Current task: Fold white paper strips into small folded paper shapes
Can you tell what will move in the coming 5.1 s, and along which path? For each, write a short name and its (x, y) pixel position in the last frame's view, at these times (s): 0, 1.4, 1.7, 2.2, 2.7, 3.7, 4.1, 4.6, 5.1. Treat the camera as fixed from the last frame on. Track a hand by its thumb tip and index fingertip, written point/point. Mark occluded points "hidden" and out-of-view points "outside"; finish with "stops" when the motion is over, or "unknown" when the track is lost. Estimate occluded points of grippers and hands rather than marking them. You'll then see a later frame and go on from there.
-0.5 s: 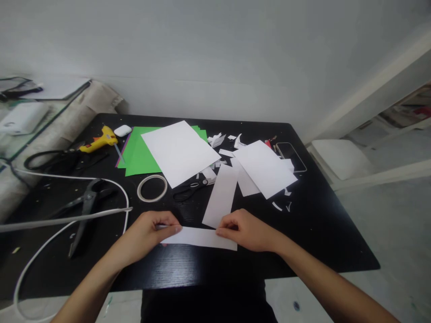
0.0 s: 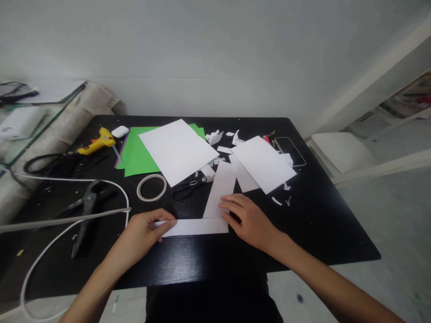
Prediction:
folded white paper strip: (193, 227) (192, 222) (191, 222) (193, 222) (192, 222) (193, 222) (191, 222) (210, 225) (201, 234)
left hand: (177, 221)/(175, 226) (201, 242)/(203, 222) (205, 242)/(207, 220) (207, 238)/(209, 217) (206, 239)/(208, 218) (203, 239)/(206, 218) (204, 234)/(205, 214) (203, 227)/(210, 220) (202, 229)/(211, 224)
right hand: (224, 212)/(217, 207) (214, 240)/(201, 227) (223, 236)/(213, 226) (233, 231)/(222, 224) (218, 236)/(206, 224) (218, 235)/(209, 221) (221, 234)/(214, 225) (226, 222)/(217, 217) (218, 224)/(212, 221)

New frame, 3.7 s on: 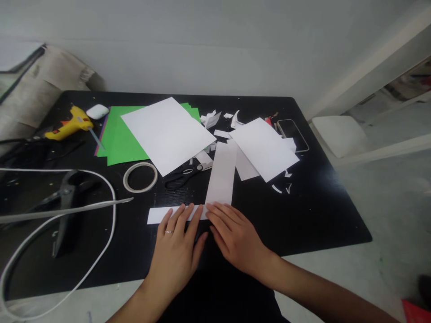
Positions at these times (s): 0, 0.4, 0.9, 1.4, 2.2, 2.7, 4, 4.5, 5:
folded white paper strip: (188, 214) (186, 214) (206, 217) (197, 227) (184, 220) stops
left hand: (200, 229)/(202, 208) (200, 225)/(201, 204) (199, 220)/(207, 212) (198, 222)/(208, 216) (203, 235)/(209, 219) (202, 250)/(203, 226) (184, 247)/(187, 224) stops
right hand: (216, 226)/(205, 212) (219, 225)/(211, 216) (224, 214)/(214, 209) (216, 216)/(209, 213) (218, 217)/(208, 218) (222, 221)/(209, 218) (194, 248)/(182, 234) (214, 244)/(201, 231) (223, 240)/(213, 228)

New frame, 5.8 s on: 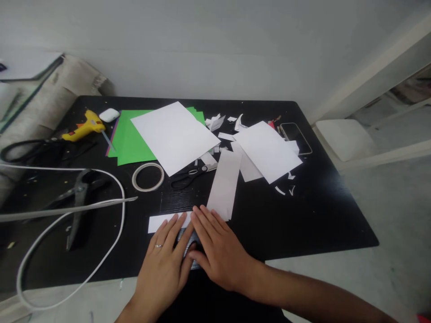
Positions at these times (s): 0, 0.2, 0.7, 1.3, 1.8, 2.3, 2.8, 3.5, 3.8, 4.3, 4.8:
left hand: (188, 245)/(195, 221) (189, 243)/(194, 220) (200, 244)/(209, 222) (170, 254)/(172, 227) (156, 239)/(159, 227) (200, 219)/(198, 224) (180, 225)/(175, 230) (153, 232)/(148, 235) (145, 232)/(138, 235) (187, 219)/(186, 221) (185, 219)/(185, 222)
right hand: (190, 253)/(189, 217) (197, 259)/(201, 215) (206, 257)/(212, 215) (207, 256)/(214, 214) (207, 255)/(214, 212) (207, 255)/(212, 213) (206, 255)/(214, 212) (207, 254)/(214, 212) (207, 254)/(213, 213) (212, 246)/(215, 213) (195, 223)/(195, 227)

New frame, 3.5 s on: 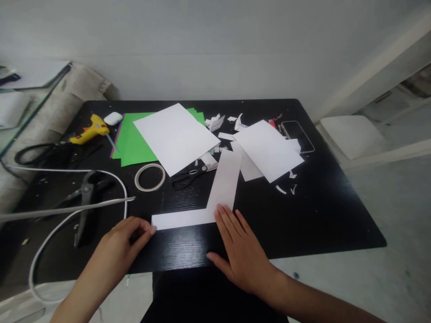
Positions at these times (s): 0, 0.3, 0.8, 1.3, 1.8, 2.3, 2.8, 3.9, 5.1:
left hand: (155, 230)/(151, 234) (147, 230)/(141, 234) (187, 218)/(187, 220) (186, 218)/(186, 221) (186, 218)/(185, 222) (186, 218)/(185, 221) (187, 219)/(186, 220) (170, 225)/(166, 233) (195, 224)/(202, 206)
right hand: (208, 252)/(214, 211) (208, 253)/(213, 212) (213, 244)/(215, 212) (195, 222)/(196, 226) (211, 221)/(212, 228) (230, 219)/(232, 227) (223, 215)/(220, 217) (220, 216)/(219, 218) (218, 220)/(215, 212)

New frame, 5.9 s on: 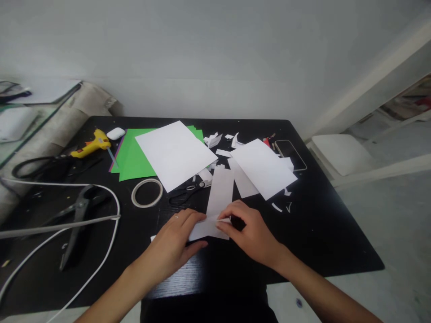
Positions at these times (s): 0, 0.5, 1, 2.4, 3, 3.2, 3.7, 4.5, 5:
folded white paper strip: (198, 231) (208, 205) (204, 218) (205, 212) (205, 194) (205, 194) (206, 193) (227, 234) (224, 222)
left hand: (203, 239)/(207, 220) (218, 218)/(217, 212) (210, 207)/(217, 214) (204, 218)/(202, 213) (191, 195)/(185, 195) (190, 194)/(188, 194) (186, 191)/(189, 189) (201, 217)/(207, 220) (202, 204)/(200, 193)
right hand: (217, 222)/(219, 224) (221, 203)/(220, 193) (218, 202)/(217, 201) (225, 198)/(227, 192) (225, 198)/(224, 186) (226, 195)/(225, 188) (228, 192)/(227, 188) (214, 211)/(203, 231) (211, 216)/(206, 219)

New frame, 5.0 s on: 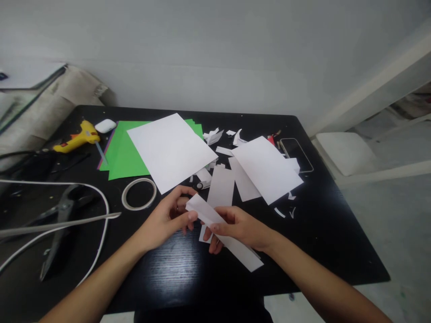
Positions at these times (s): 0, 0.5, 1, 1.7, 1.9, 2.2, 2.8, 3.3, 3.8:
folded white paper strip: (224, 231) (225, 237) (225, 240) (227, 243) (228, 248) (228, 245) (222, 253) (227, 252) (230, 254)
left hand: (199, 210)/(198, 196) (201, 208)/(200, 208) (201, 206)/(199, 200) (203, 212)/(203, 202) (206, 215)/(204, 203) (205, 212)/(205, 209) (211, 221)/(211, 215) stops
right hand: (209, 227)/(203, 226) (207, 230)/(202, 227) (205, 232)/(203, 233) (205, 229)/(200, 228) (204, 225)/(204, 229) (206, 225)/(207, 227) (210, 214)/(208, 219) (210, 214)/(211, 221) (209, 218)/(208, 223)

